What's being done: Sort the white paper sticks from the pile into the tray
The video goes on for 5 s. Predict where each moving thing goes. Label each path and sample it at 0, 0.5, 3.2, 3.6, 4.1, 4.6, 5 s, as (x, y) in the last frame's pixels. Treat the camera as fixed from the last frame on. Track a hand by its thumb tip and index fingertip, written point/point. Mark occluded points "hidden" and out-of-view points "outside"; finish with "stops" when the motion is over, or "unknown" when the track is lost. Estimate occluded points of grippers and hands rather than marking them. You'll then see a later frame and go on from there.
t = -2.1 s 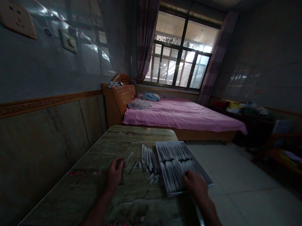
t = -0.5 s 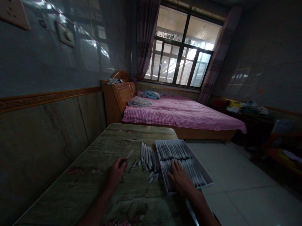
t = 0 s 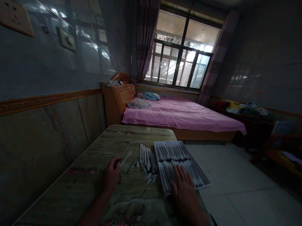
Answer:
white paper stick: (126, 158) (127, 157) (131, 153) (130, 156) (128, 161) (130, 158) (128, 160)
left hand: (119, 162)/(121, 160) (125, 163)/(127, 158) (136, 157)/(135, 157) (128, 160)/(126, 162) (137, 162)/(135, 163) (138, 160)/(137, 162) (135, 159)/(134, 162)
right hand: (173, 181)/(174, 168) (171, 173)/(169, 165) (148, 208)/(143, 201) (158, 204)/(149, 196) (154, 194)/(147, 189) (154, 190)/(148, 183) (153, 191)/(147, 183)

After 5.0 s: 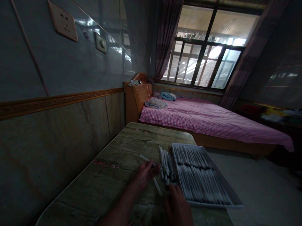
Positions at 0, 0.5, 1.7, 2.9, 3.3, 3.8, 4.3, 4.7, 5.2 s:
white paper stick: (146, 160) (147, 160) (148, 162) (151, 164) stops
left hand: (154, 161)/(153, 163) (155, 161)/(154, 163) (155, 163)/(154, 163) (160, 169)/(158, 168) (160, 169)/(158, 169) (162, 170)/(159, 170) stops
right hand: (171, 200)/(165, 189) (172, 194)/(164, 183) (167, 175)/(164, 177) (165, 174)/(163, 176) (165, 174)/(163, 178) (166, 176)/(161, 179) (167, 176)/(163, 182) stops

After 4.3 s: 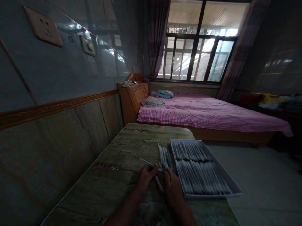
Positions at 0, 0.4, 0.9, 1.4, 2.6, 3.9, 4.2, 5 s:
white paper stick: (149, 163) (150, 164) (150, 164) (151, 165) (154, 158) (167, 164) (167, 164) (204, 157)
left hand: (160, 168)/(158, 168) (161, 169)/(159, 169) (160, 168)/(158, 169) (162, 171)/(160, 172) (156, 163)/(158, 164) (161, 171)/(163, 170) (161, 172)/(164, 170) (153, 162)/(156, 161)
right hand: (165, 172)/(162, 178) (165, 172)/(162, 178) (163, 173)/(162, 179) (164, 176)/(160, 181) (170, 181)/(166, 182) (173, 162)/(173, 162) (172, 162)/(172, 167) (203, 160)/(203, 166)

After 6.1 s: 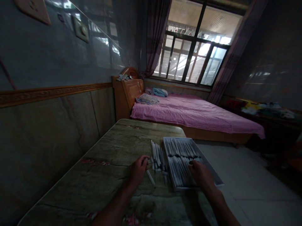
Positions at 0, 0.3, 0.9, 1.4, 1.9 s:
white paper stick: (151, 178) (151, 178) (151, 178) (154, 177) (164, 181)
left hand: (147, 159)/(150, 159) (141, 157)/(145, 157) (143, 162)/(147, 160) (142, 162)/(145, 160) (152, 177)/(151, 171)
right hand: (190, 166)/(189, 165) (169, 171)/(166, 170) (156, 182)/(152, 182) (161, 189)/(159, 189) (163, 185)/(161, 184)

